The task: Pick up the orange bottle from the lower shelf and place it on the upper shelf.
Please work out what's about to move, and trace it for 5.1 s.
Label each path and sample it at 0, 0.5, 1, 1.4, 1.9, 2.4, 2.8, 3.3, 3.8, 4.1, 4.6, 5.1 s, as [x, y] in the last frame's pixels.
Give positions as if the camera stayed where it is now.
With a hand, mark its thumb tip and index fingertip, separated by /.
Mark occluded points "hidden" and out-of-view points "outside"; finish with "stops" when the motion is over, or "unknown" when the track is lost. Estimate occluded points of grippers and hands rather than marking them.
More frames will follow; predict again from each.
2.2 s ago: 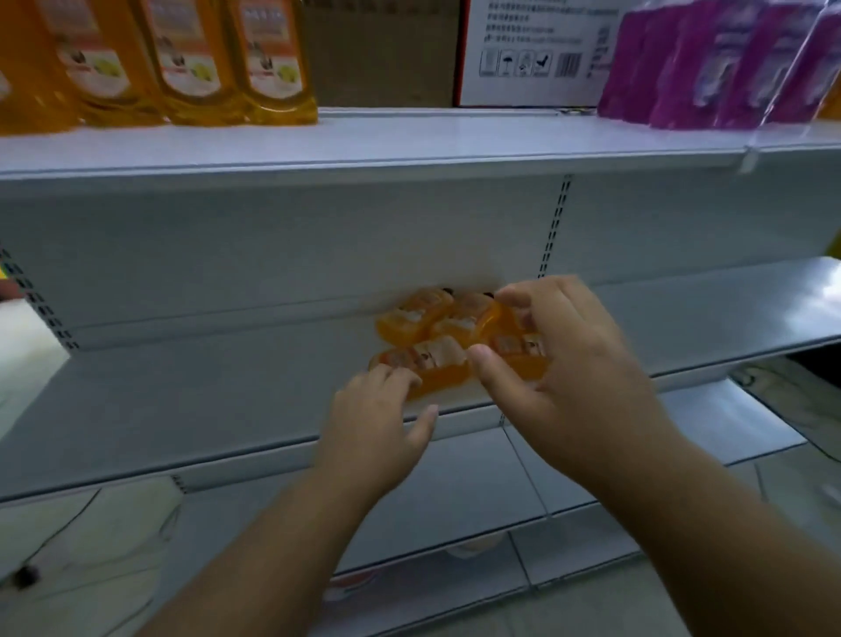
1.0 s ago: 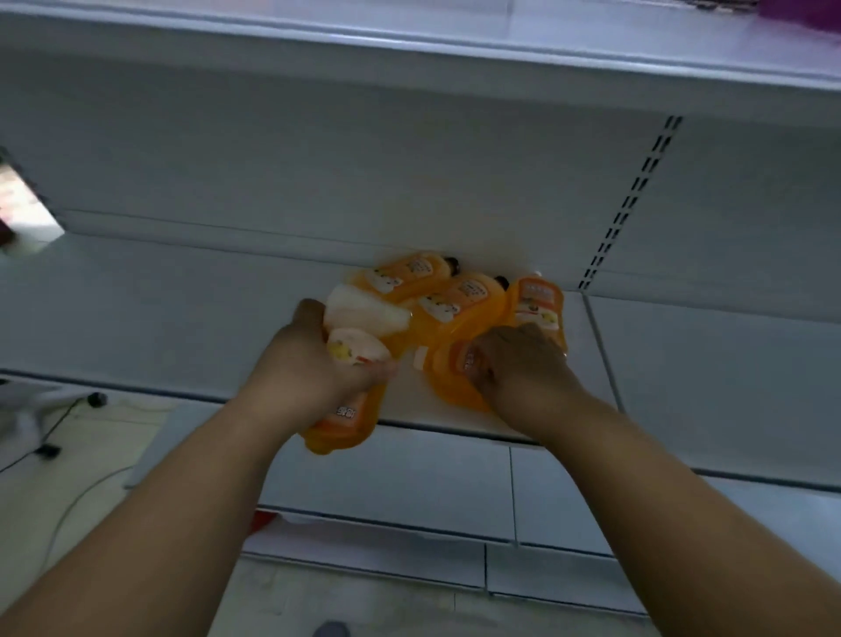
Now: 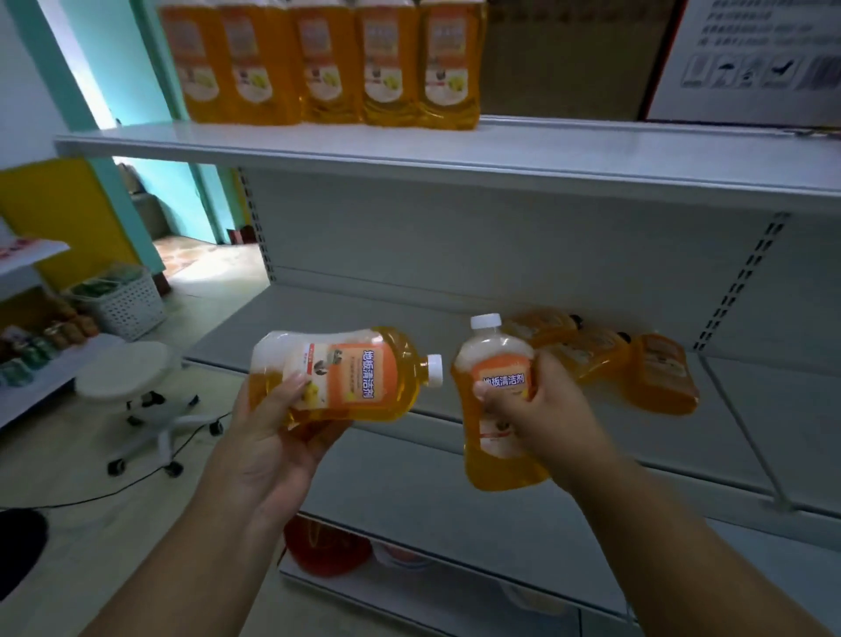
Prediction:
orange bottle with white cap: [339, 376] [32, 140] outside [305, 10] [301, 69] [299, 63] [309, 63] [317, 62] [308, 54] stops
orange bottle with white cap: [501, 407] [173, 201] outside outside [315, 37] [328, 43] [334, 47] [334, 46] [373, 59] stops
left hand: [309, 384]/[302, 352] outside/[26, 176] outside [288, 18]/[271, 7] [306, 99]/[279, 70] [304, 99]/outside [306, 88]/outside [326, 73]/outside [334, 134]/[342, 125] [333, 135]/[336, 135] [323, 132]/[335, 115] [419, 295]/[427, 271]
right hand: [475, 386]/[502, 361] [112, 144]/[250, 124] outside outside outside [297, 21]/outside [303, 26]/outside [307, 38]/outside [352, 61]/[400, 14] [357, 63]/[405, 23] [313, 34]/outside [414, 146]/[481, 43]

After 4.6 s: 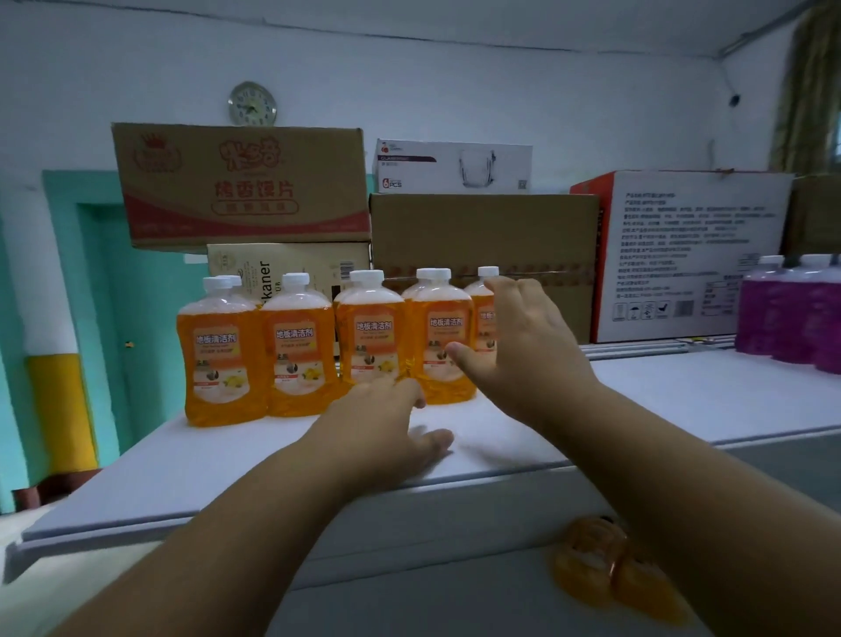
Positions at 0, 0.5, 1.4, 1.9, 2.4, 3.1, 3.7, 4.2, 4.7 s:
orange bottle with black cap: hidden hidden [599, 537] [632, 571] outside outside outside outside outside
orange bottle with black cap: hidden hidden [722, 552] [692, 569] [634, 605] outside outside hidden outside
left hand: [454, 431]/[430, 401] outside/[718, 599] [611, 552]/[568, 544] [663, 588]/[619, 582] outside outside outside outside outside
right hand: [443, 345]/[480, 279] [839, 522]/[823, 414] [789, 558]/[777, 519] [701, 564]/[689, 543] [651, 625]/[630, 576] outside/[755, 572] outside outside outside

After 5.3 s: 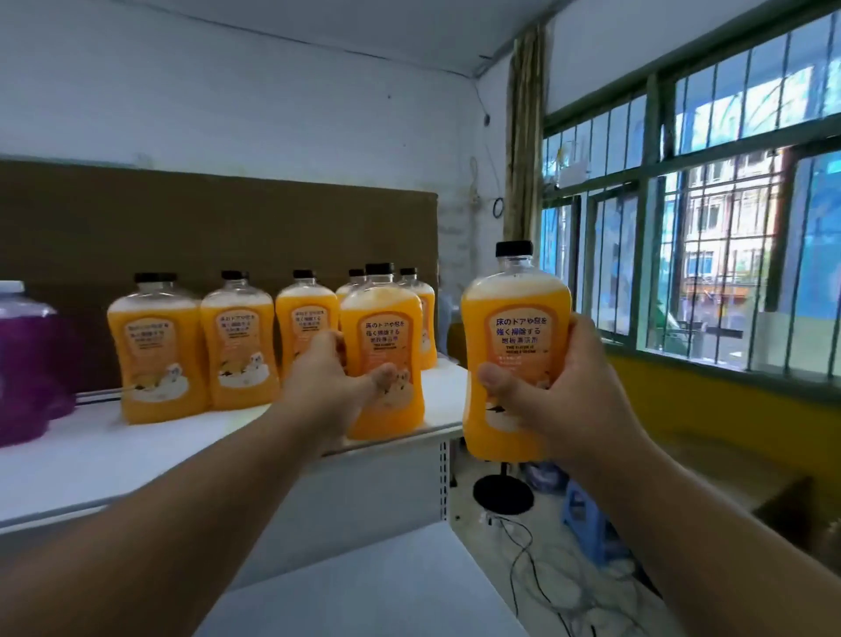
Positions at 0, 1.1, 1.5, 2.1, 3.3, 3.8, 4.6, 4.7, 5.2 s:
orange bottle with black cap: [382, 356] [387, 333] [379, 329] [383, 326] [383, 326] [383, 326] hidden hidden hidden
orange bottle with black cap: [515, 359] [465, 336] [463, 334] [457, 334] [431, 326] [480, 322] hidden hidden hidden
left hand: [396, 364]/[363, 342] [396, 358]/[389, 273] [387, 352]/[377, 274] [457, 402]/[416, 384] [459, 402]/[414, 396] [449, 448]/[420, 435] unknown
right hand: [483, 374]/[531, 312] [447, 351]/[466, 312] [445, 349]/[465, 311] [441, 362]/[461, 322] [429, 337]/[443, 316] [402, 374]/[404, 337] unknown

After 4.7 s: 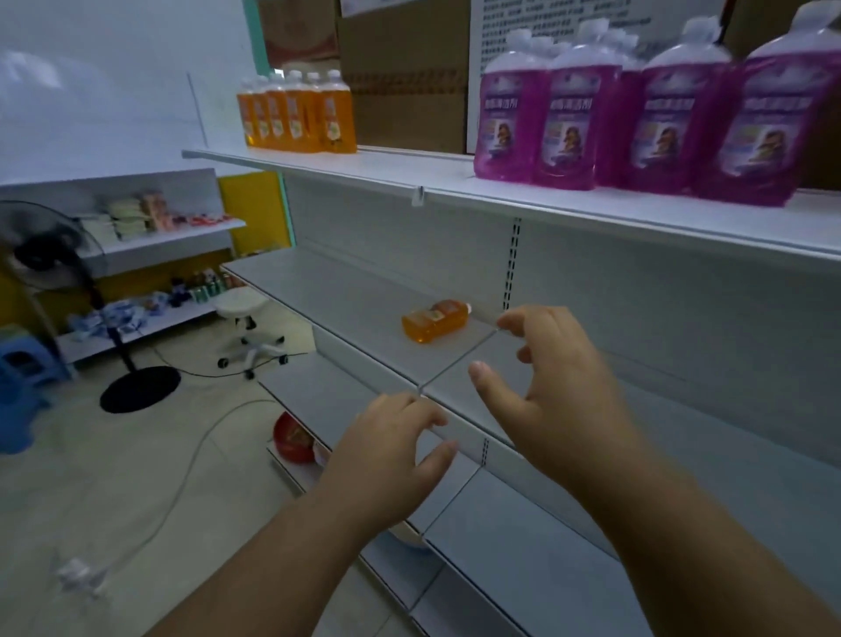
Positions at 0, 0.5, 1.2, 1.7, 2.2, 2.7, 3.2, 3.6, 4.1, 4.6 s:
orange bottle with white cap: [435, 320] [435, 320] [434, 316] [325, 271] [191, 147] [219, 91] [299, 114] [299, 116] [328, 120] [325, 119]
left hand: [456, 437]/[448, 417] [413, 342]/[412, 335] [430, 328]/[433, 316] [318, 298]/[316, 264] [187, 187]/[210, 158] [232, 139]/[253, 114] [284, 150]/[296, 157] [283, 155]/[302, 166] stops
right hand: [471, 365]/[489, 319] [417, 294]/[431, 275] [419, 294]/[444, 290] [302, 266]/[338, 252] [142, 136]/[188, 107] [188, 76]/[234, 56] [279, 105]/[307, 90] [287, 129]/[298, 112] [311, 130]/[336, 118] [311, 128]/[337, 113]

